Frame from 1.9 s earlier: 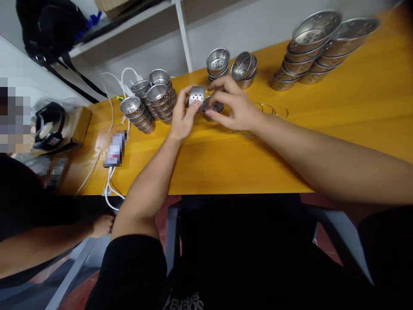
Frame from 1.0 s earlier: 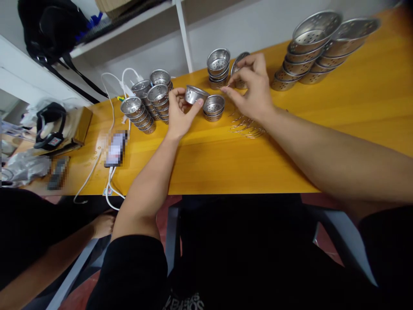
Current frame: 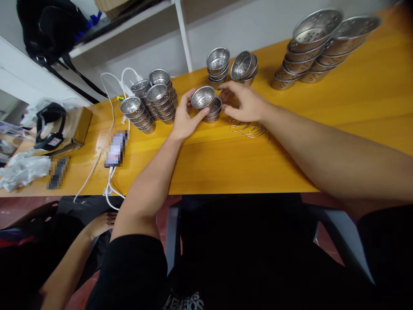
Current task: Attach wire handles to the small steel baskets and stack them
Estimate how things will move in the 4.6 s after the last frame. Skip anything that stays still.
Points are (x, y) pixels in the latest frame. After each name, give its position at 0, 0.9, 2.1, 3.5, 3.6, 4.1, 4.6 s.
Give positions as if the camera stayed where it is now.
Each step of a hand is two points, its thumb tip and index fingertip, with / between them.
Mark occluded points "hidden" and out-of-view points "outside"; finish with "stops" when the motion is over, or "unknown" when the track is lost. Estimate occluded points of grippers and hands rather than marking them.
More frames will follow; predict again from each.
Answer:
small perforated steel basket: (203, 98) (208, 102) (181, 94) stops
short stack of steel baskets: (214, 110) (212, 117) (181, 105) stops
small perforated steel basket: (242, 65) (242, 65) (240, 66) (203, 100) (204, 103) stops
left hand: (209, 108)/(199, 87) (211, 114)/(205, 94) (212, 124)/(213, 118) (209, 114)/(200, 88) (209, 115)/(202, 90) (207, 116)/(207, 92) (207, 117)/(207, 93)
right hand: (214, 113)/(213, 94) (209, 109)/(208, 106) (239, 86)/(238, 69) (204, 124)/(199, 102) (205, 124)/(198, 107) (201, 113)/(207, 109) (203, 112)/(213, 110)

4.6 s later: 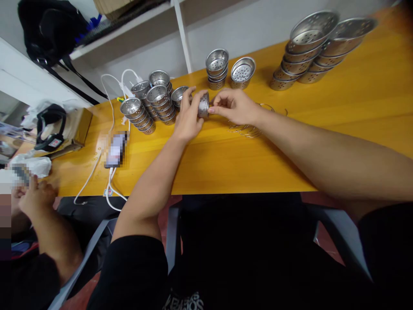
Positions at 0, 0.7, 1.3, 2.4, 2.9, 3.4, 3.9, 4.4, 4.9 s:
small perforated steel basket: (179, 95) (187, 90) hidden hidden hidden hidden hidden hidden hidden
short stack of steel baskets: (178, 105) (191, 109) (198, 112) (204, 116) (205, 118) (204, 118) (203, 116) (197, 103) (199, 104)
small perforated steel basket: (203, 105) (201, 105) (204, 96) (198, 98) (200, 97) (200, 96) (197, 96) (192, 87) (193, 86)
left hand: (207, 117)/(206, 94) (212, 115)/(199, 94) (214, 107)/(203, 91) (202, 106)/(191, 86) (204, 109)/(194, 86) (200, 103)/(195, 84) (200, 104)/(193, 86) (201, 104)/(190, 84) (210, 108)/(204, 93)
right hand: (203, 113)/(213, 111) (213, 116)/(212, 99) (205, 118)/(203, 101) (206, 113)/(199, 88) (206, 111)/(200, 96) (203, 116)/(195, 97) (203, 113)/(194, 96) (217, 98)/(225, 78) (226, 87)/(235, 91)

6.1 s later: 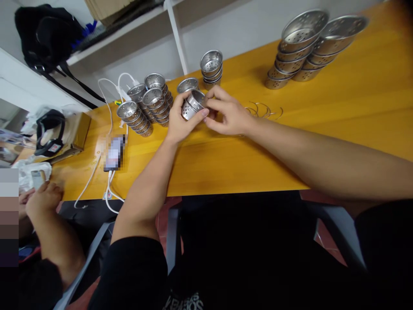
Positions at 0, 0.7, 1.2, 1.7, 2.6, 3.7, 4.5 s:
short stack of steel baskets: hidden (191, 97) (191, 97) (191, 97) (191, 97) (200, 104) (216, 110)
small perforated steel basket: (188, 85) (188, 85) (188, 85) (188, 85) (188, 85) (197, 88) (212, 95)
small perforated steel basket: (194, 105) (195, 112) (196, 114) (196, 114) (184, 111) (190, 116) (200, 121)
small perforated steel basket: (211, 62) (211, 62) (211, 62) (211, 62) (215, 75) (218, 67) (218, 81)
left hand: (201, 116)/(194, 93) (208, 125)/(201, 100) (207, 126)/(203, 102) (207, 127)/(201, 103) (198, 113)/(176, 80) (202, 117)/(191, 93) (210, 131)/(203, 97)
right hand: (197, 124)/(197, 115) (203, 121)/(210, 114) (204, 125)/(211, 116) unknown

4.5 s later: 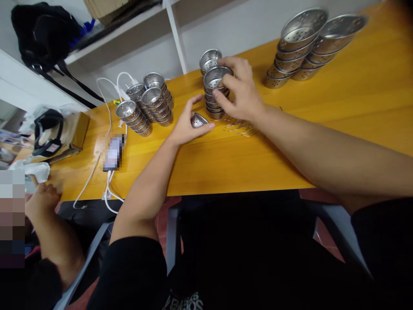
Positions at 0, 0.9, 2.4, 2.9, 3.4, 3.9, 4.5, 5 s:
short stack of steel baskets: (215, 109) (214, 105) (171, 107) stops
small perforated steel basket: (199, 121) (199, 121) (196, 111) (197, 113) (199, 109) (198, 113) (197, 113) (200, 115)
small perforated steel basket: (217, 80) (213, 79) (164, 87) stops
left hand: (210, 130)/(202, 96) (214, 127)/(206, 111) (205, 125)/(199, 100) (207, 126)/(200, 102) (207, 121)/(201, 98) (205, 123)/(197, 103) (202, 123)/(193, 102) (208, 127)/(198, 102)
right hand: (209, 95)/(204, 88) (205, 101)/(216, 65) (202, 126)/(201, 123) (196, 122)/(205, 118) (197, 120)/(205, 114) (206, 113)/(214, 107) (217, 125)/(220, 123) (219, 84)/(215, 65)

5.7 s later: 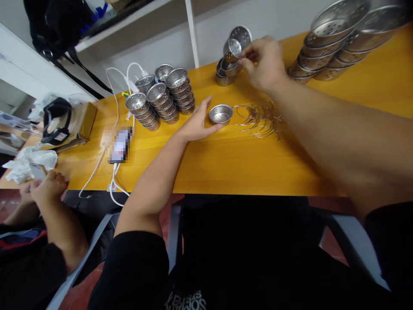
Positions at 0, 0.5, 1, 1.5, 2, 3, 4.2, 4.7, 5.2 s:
small perforated steel basket: (220, 115) (224, 118) (224, 118) (224, 118) (224, 118) (224, 118) (220, 120) (228, 106) hidden
small perforated steel basket: (232, 51) (212, 82) (211, 99) (213, 100) (215, 100) (208, 96) (221, 109) (227, 98) (231, 100)
small perforated steel basket: (241, 37) (205, 102) (200, 109) (201, 107) (201, 107) (200, 114) (196, 109) (207, 104) (213, 104)
left hand: (223, 129)/(215, 97) (222, 109)/(202, 70) (222, 111)/(214, 85) (219, 118)/(214, 87) (222, 120)/(215, 88) (203, 99)/(204, 90) (184, 94)/(197, 88) (217, 121)/(203, 78) (219, 121)/(213, 90)
right hand: (239, 63)/(237, 57) (213, 99)/(215, 98) (211, 120)/(207, 106) (222, 112)/(225, 107) (221, 113)/(229, 109) (233, 116)/(245, 111) (213, 120)/(213, 101) (213, 112)/(217, 91) (211, 119)/(203, 106)

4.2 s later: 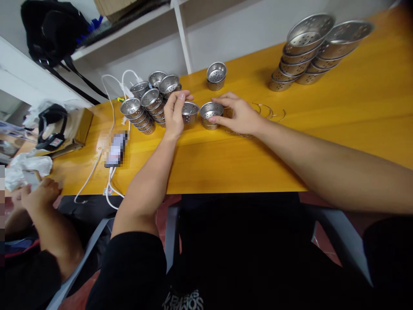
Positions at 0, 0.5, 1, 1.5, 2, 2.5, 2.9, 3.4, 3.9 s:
small perforated steel basket: (211, 122) (218, 109) hidden hidden hidden (214, 116) (214, 116) (214, 116) (210, 123)
small perforated steel basket: (211, 112) (217, 102) (218, 104) (218, 104) (218, 104) (218, 104) (218, 104) (218, 104) (210, 119)
small perforated steel basket: (189, 113) (199, 108) (204, 107) (204, 107) (207, 107) (195, 100) (192, 97) (203, 103) (206, 107)
left hand: (177, 99)/(189, 93) (209, 124)/(194, 84) (211, 124)/(204, 95) (211, 123)/(208, 94) (212, 119)/(209, 94) (205, 112)/(192, 91) (201, 104)/(188, 83) (208, 112)/(197, 93) (210, 118)/(202, 99)
right hand: (205, 123)/(205, 105) (206, 116)/(209, 96) (203, 122)/(195, 110) (202, 122)/(204, 111) (202, 119)/(209, 115) (219, 103)/(224, 96) (226, 113)/(223, 100) (211, 121)/(207, 94) (213, 110)/(207, 108)

